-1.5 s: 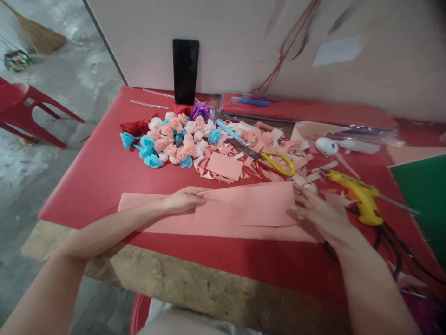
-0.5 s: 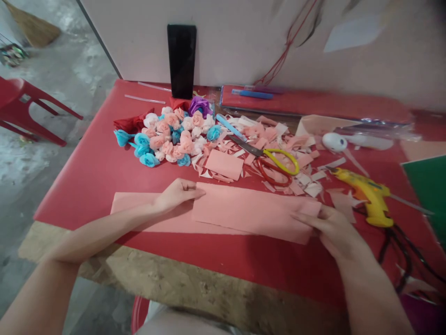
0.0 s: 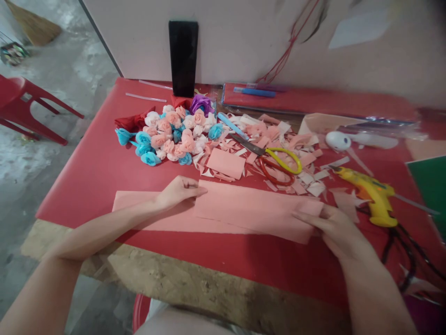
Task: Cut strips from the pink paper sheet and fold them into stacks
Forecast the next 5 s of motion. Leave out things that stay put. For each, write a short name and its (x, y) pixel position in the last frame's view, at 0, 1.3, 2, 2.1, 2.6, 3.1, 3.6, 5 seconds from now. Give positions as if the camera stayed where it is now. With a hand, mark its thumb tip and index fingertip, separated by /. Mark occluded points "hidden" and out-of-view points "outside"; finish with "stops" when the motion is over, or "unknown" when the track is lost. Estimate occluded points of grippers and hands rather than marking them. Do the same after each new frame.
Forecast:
short pink paper strip: (255, 210) (254, 206) (254, 206) (254, 206) (254, 206) (254, 206) (255, 203) (262, 194)
left hand: (209, 190)/(195, 198) (206, 188)/(189, 185) (206, 190)/(209, 183) (205, 190)/(208, 182) (206, 190)/(209, 182) (205, 189)/(208, 182) (204, 188)/(207, 180) (203, 179)/(198, 165)
right hand: (290, 216)/(292, 206) (287, 212)/(291, 204) (287, 213)/(291, 204) (287, 213)/(291, 204) (288, 212)/(291, 204) (287, 208)/(292, 203) (290, 214)/(294, 201) (336, 205)/(341, 200)

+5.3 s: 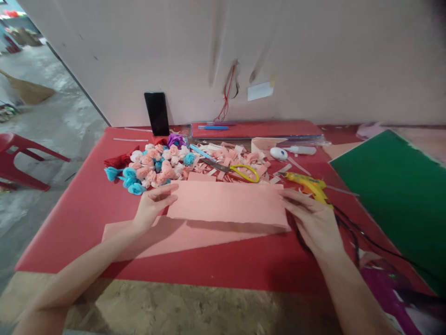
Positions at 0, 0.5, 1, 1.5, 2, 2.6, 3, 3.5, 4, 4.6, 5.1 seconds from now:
short pink paper strip: (227, 202) (231, 205) (244, 229) (226, 234) (227, 230) (227, 229) (209, 219) (210, 213) (205, 206) (206, 206) (225, 195)
left hand: (181, 197)/(177, 187) (172, 199)/(171, 188) (142, 187)/(141, 154) (239, 207)/(242, 200) (236, 201)/(232, 205) (235, 196)/(235, 201) (224, 187)/(225, 196) (229, 187)/(230, 195) (218, 180)/(220, 186) (216, 179)/(220, 179) (231, 200)/(231, 185)
right hand: (280, 201)/(282, 192) (289, 201)/(294, 188) (307, 217)/(298, 209) (261, 213)/(227, 208) (254, 210)/(222, 194) (246, 210)/(238, 220) (274, 208)/(275, 227) (244, 198)/(237, 190) (239, 199)/(242, 213) (246, 186)/(233, 188) (256, 162)/(241, 166)

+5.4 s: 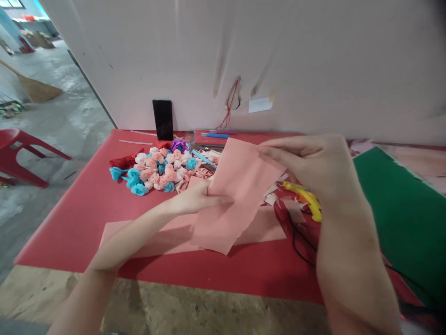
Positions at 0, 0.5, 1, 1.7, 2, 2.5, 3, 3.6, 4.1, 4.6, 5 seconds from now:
short pink paper strip: (236, 195) (226, 207) (223, 206) (218, 216) (218, 216) (219, 215) (212, 235) (207, 244) stops
left hand: (234, 201)/(235, 197) (222, 205)/(224, 207) (212, 231)/(215, 235) (201, 252)/(208, 258) (203, 262)/(207, 257) (210, 252)/(214, 249) (161, 240)/(171, 237) (149, 253)/(171, 252) (151, 246)/(172, 237) (161, 241)/(164, 220) (162, 221)/(165, 220)
right hand: (257, 147)/(256, 150) (236, 162)/(234, 167) (240, 164)/(238, 164) (226, 177)/(226, 179) (228, 177)/(227, 178) (230, 176)/(229, 177) (256, 228)/(258, 231) (245, 239)/(244, 236) stops

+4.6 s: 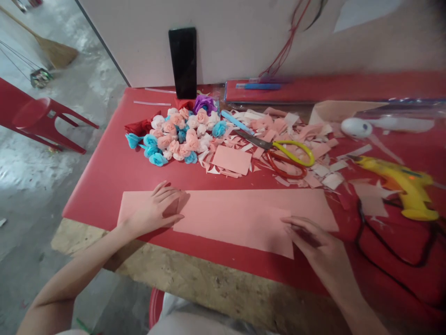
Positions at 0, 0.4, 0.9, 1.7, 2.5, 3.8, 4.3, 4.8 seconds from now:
left hand: (182, 214)/(185, 193) (182, 195)/(185, 194) (181, 188)/(186, 191) (183, 193)/(182, 196) stops
right hand: (285, 227)/(282, 222) (286, 227)/(283, 222) (285, 225)/(282, 222) (290, 224)/(287, 217) (203, 203)/(199, 199) (205, 199)/(207, 202) stops

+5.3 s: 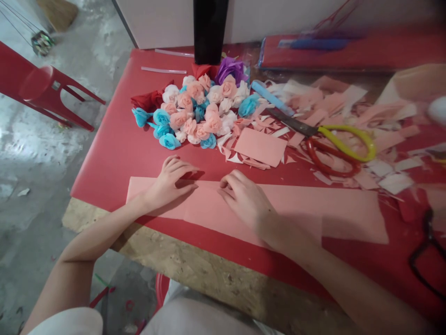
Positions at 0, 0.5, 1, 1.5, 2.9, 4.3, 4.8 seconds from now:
left hand: (197, 182)/(197, 172) (212, 214)/(223, 196) (209, 213)/(221, 193) (208, 212)/(220, 192) (207, 212)/(223, 192) (211, 213)/(228, 200) (293, 230)/(309, 221)
right hand: (222, 189)/(223, 191) (224, 187)/(221, 191) (226, 224)/(226, 196) (278, 239)/(314, 219) (289, 255)/(317, 229) (307, 253)/(304, 237) (323, 253)/(303, 233)

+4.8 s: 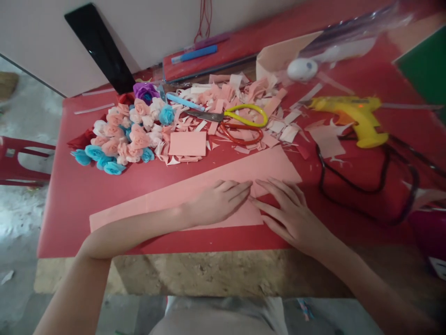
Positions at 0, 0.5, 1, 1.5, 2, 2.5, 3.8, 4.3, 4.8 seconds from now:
left hand: (238, 204)/(248, 190) (240, 210)/(257, 196) (245, 219)/(260, 202) (241, 234)/(265, 221) (220, 215)/(238, 200) (217, 215)/(234, 199) (221, 215)/(232, 200) (242, 208)/(245, 192) (244, 216)/(252, 189)
right hand: (263, 213)/(247, 202) (280, 203)/(262, 184) (275, 203)/(257, 201) (273, 204)/(257, 201) (265, 204)/(260, 202) (257, 197)/(252, 198) (255, 181)/(260, 188) (256, 199)/(257, 187) (258, 212)/(265, 194)

